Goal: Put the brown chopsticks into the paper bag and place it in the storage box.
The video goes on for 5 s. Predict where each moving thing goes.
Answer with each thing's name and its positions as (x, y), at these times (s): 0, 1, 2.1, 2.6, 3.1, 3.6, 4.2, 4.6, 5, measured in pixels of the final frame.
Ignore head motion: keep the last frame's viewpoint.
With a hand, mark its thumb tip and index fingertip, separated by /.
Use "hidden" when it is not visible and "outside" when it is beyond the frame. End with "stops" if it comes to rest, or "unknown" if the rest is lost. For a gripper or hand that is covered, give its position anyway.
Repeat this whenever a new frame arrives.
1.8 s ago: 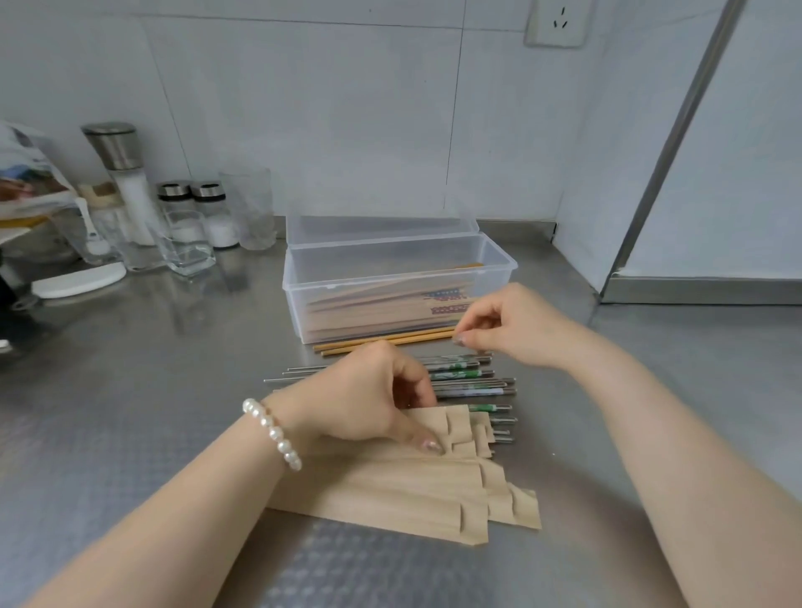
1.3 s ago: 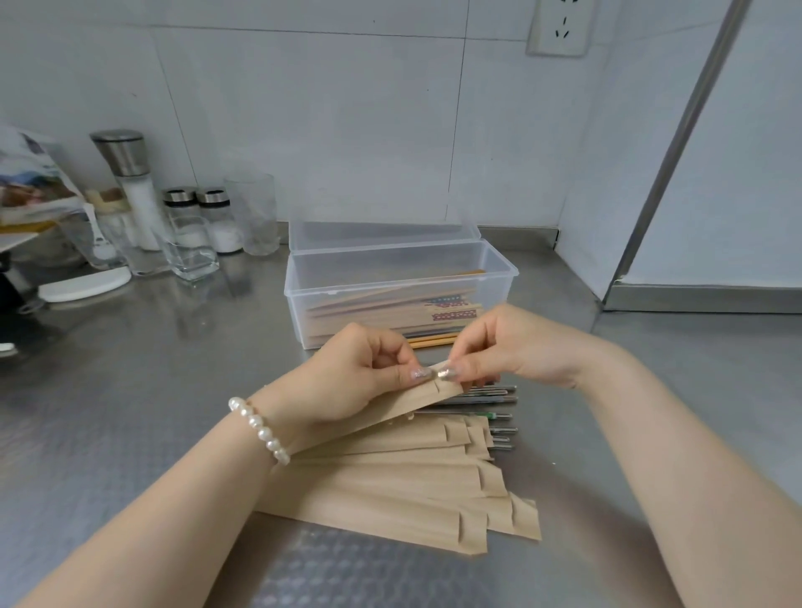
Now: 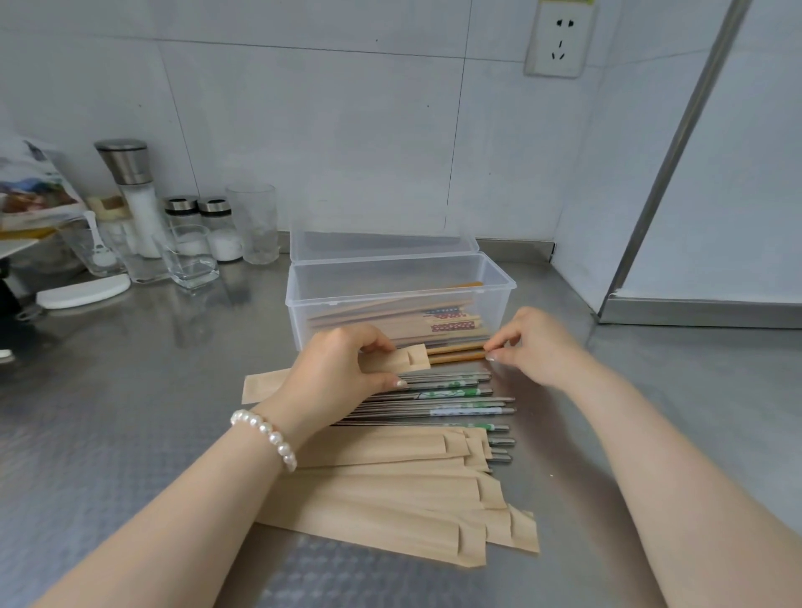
brown wooden chopstick: (445, 360) (495, 293) (448, 340) (424, 354) (416, 349) (415, 360) (415, 365) (413, 361) (415, 356)
brown wooden chopstick: (445, 350) (445, 350) (445, 350) (445, 350) (445, 350) (445, 349) (459, 300) (506, 318) (439, 339)
right hand: (487, 350)/(483, 345) (598, 249)/(591, 288) (521, 266)/(498, 319) (469, 288)/(460, 337) (490, 305)/(492, 322) (481, 354)/(483, 349) (569, 260)/(560, 275) (614, 263)/(593, 285) (525, 292)/(510, 311)

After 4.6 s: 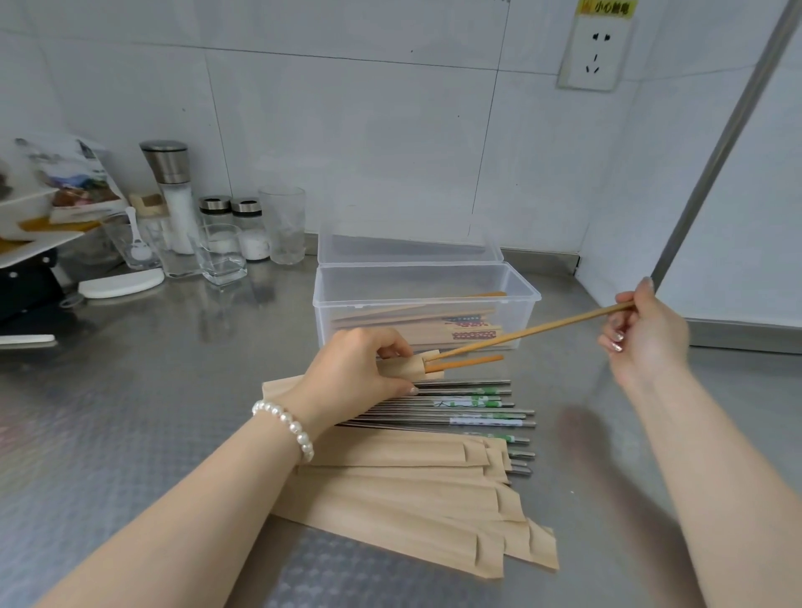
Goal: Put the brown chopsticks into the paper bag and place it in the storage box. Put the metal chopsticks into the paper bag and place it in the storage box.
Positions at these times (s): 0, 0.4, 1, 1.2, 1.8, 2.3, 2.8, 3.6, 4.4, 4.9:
brown paper sleeve: (391, 367) (392, 366) (391, 361) (387, 343) (384, 336) (393, 325) (398, 289) (398, 309) stops
brown wooden chopstick: (435, 367) (437, 363) (439, 359) (474, 336) (466, 332) (485, 311) (481, 277) (471, 297) hidden hidden
brown wooden chopstick: (533, 330) (463, 347) (441, 351) (475, 330) (467, 326) (485, 305) (481, 273) (471, 294) hidden hidden
left hand: (418, 388)/(414, 354) (418, 383)/(415, 354) (417, 377)/(411, 347) (378, 296)/(363, 321) (301, 253)/(359, 293) (299, 244)/(369, 284) (258, 249)/(312, 267) (272, 252)/(321, 270) (443, 467)/(438, 424) (443, 424)/(430, 421)
right hand: (644, 280)/(621, 301) (550, 304)/(534, 323) (509, 319)/(496, 335) (540, 304)/(529, 319) (523, 298)/(494, 321) (542, 285)/(522, 289) (534, 252)/(518, 263) (501, 235)/(502, 264) (473, 411)/(476, 406) (465, 430)/(462, 429)

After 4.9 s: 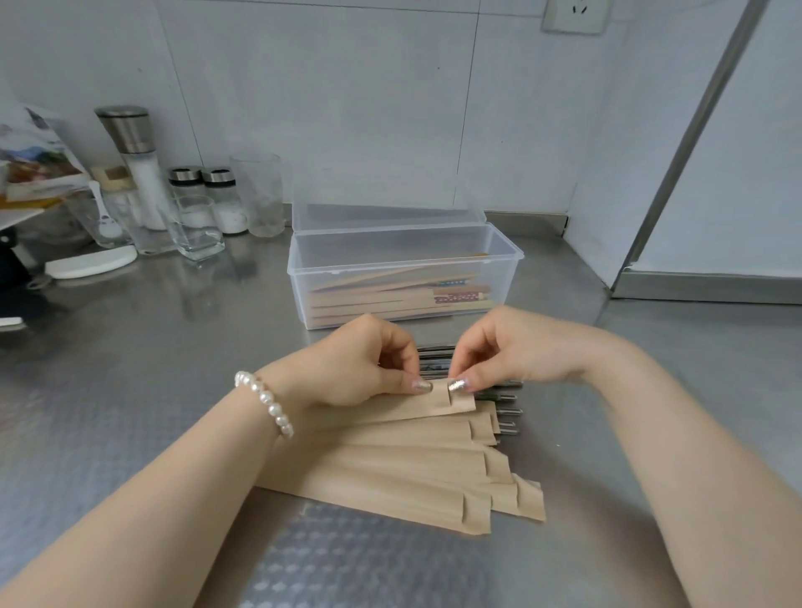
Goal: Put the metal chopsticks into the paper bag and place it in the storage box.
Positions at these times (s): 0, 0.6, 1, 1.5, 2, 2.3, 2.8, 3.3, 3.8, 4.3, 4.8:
brown paper sleeve: (382, 407) (382, 330) (379, 335) (412, 416) (403, 439) (404, 437) (397, 423) (390, 412) (388, 426) (397, 406) (390, 393)
bunch of metal chopsticks: (435, 362) (435, 362) (435, 362) (435, 362) (432, 368) (418, 347) (404, 338) (412, 338) stops
left hand: (429, 386)/(415, 383) (424, 349)/(419, 317) (410, 356)/(401, 330) (409, 446)/(424, 414) (397, 474)/(415, 443) (399, 471)/(417, 439) (392, 457)/(410, 426) (387, 444)/(398, 416) (377, 455)/(398, 428) (393, 436)/(408, 410) (400, 417)/(403, 397)
right hand: (451, 391)/(447, 389) (480, 318)/(476, 316) (505, 367)/(509, 360) (502, 435)/(510, 401) (470, 391)/(498, 379) (464, 370)/(499, 366) (465, 364)/(468, 357) (479, 408)/(478, 389) (464, 386)/(466, 379) (464, 351)/(462, 348) (466, 357)/(471, 357)

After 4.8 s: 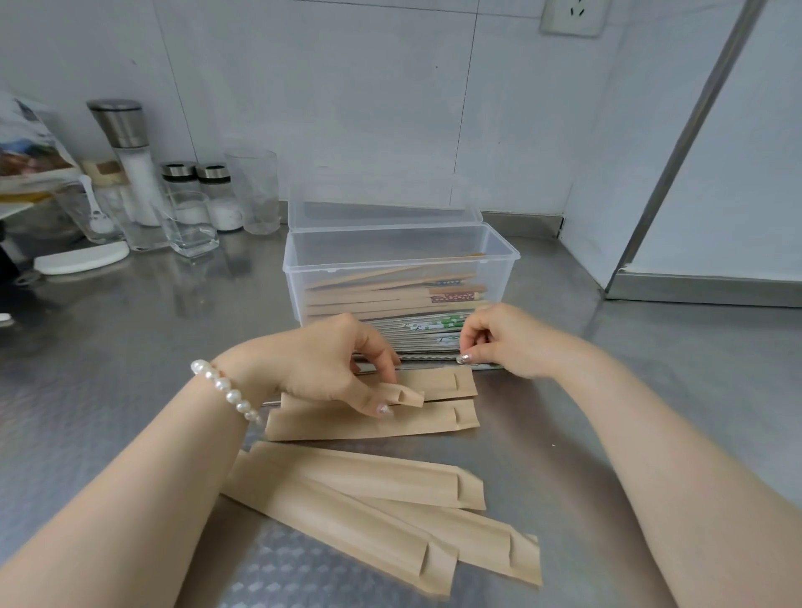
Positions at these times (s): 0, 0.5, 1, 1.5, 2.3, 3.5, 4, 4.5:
brown paper sleeve: (386, 392) (386, 390) (370, 346) (377, 343) (374, 332) (337, 292) (358, 321) (359, 327)
twisted metal chopstick: (420, 359) (418, 321) (502, 272) (523, 293) (420, 331) (379, 285) (402, 318) (406, 324)
brown paper sleeve: (417, 381) (417, 381) (417, 381) (417, 381) (417, 381) (426, 320) (422, 412) (422, 412)
left hand: (395, 416)/(399, 397) (397, 415)/(402, 394) (396, 369)/(387, 339) (407, 366)/(396, 332) (409, 359)/(398, 324) (368, 312)/(352, 288) (389, 344)/(376, 312) (392, 352)/(379, 318)
right hand: (461, 357)/(467, 357) (483, 316)/(480, 315) (607, 231)/(586, 248) (624, 242)/(606, 262) (457, 321)/(436, 322) (477, 321)/(479, 322) (449, 377)/(454, 371) (436, 369)/(441, 369)

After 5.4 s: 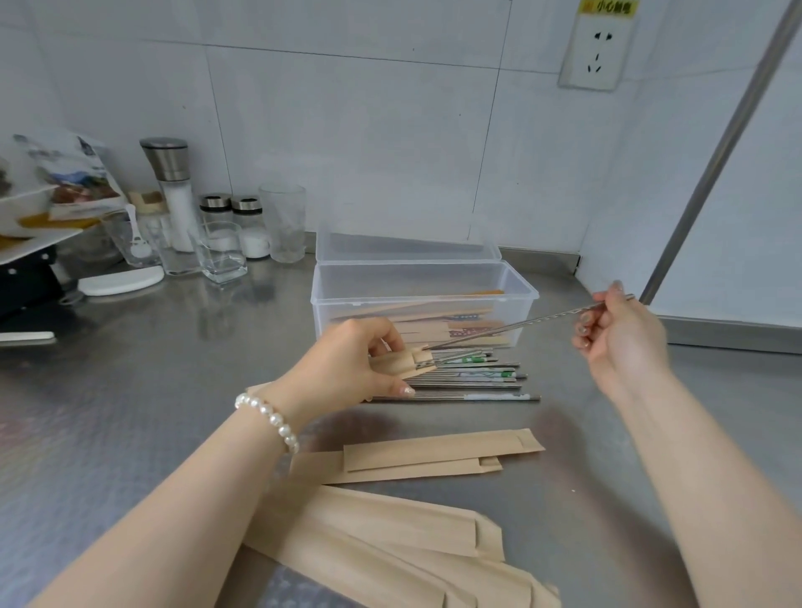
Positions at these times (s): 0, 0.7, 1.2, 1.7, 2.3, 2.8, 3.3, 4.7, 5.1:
brown paper sleeve: (385, 365) (387, 363) (396, 372) (408, 333) (458, 288) (409, 285) (394, 316) stops
twisted metal chopstick: (427, 362) (430, 364) (441, 374) (497, 336) (546, 306) (470, 261) (472, 314) stops
twisted metal chopstick: (520, 323) (436, 356) (441, 369) (498, 331) (546, 301) (468, 257) (472, 311) stops
brown paper sleeve: (441, 449) (441, 449) (441, 449) (441, 449) (441, 449) (441, 449) (441, 449) (452, 439) (419, 389)
left hand: (414, 393)/(404, 354) (417, 389)/(408, 354) (432, 398)/(423, 360) (323, 250)/(380, 303) (351, 284)/(358, 276) (350, 295)/(362, 298) (356, 299)/(363, 295) (453, 465)/(461, 417) (447, 422)/(453, 373)
right hand: (614, 283)/(598, 298) (483, 332)/(476, 347) (448, 342)/(454, 378) (508, 315)/(501, 332) (576, 282)/(562, 278) (494, 220)/(478, 231) (469, 232)/(478, 252) (511, 442)/(502, 414) (470, 392)/(476, 394)

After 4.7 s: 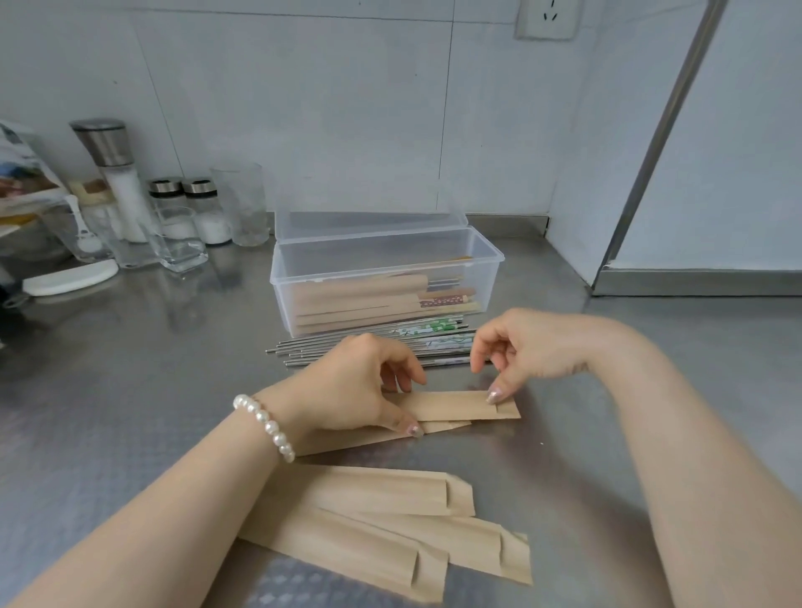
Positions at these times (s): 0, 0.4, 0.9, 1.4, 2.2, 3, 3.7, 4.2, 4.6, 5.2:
brown paper sleeve: (424, 406) (387, 361) (389, 354) (379, 344) (357, 340) (358, 344) (344, 329) (350, 332) (355, 335) (361, 339)
plain metal chopstick: hidden hidden hidden (416, 356) (414, 359) (414, 368) (478, 283) (495, 285) (436, 310) (405, 332)
metal chopstick with floral handle: (410, 367) (410, 367) (410, 367) (410, 367) (413, 364) (409, 413) stops
left hand: (424, 431)/(430, 384) (417, 391)/(421, 342) (427, 381)/(426, 327) (407, 354)/(411, 318) (381, 347)/(385, 316) (380, 351)/(383, 321) (370, 340)/(372, 307) (375, 344)/(377, 312) (379, 348)/(383, 314) (390, 352)/(393, 315)
right hand: (482, 404)/(471, 378) (438, 359)/(443, 360) (438, 356)/(435, 344) (450, 329)/(455, 322) (474, 348)/(469, 345) (469, 371)/(474, 362) (543, 242)/(534, 253) (592, 224)/(574, 249) (514, 258)/(504, 275) (462, 314)/(443, 319)

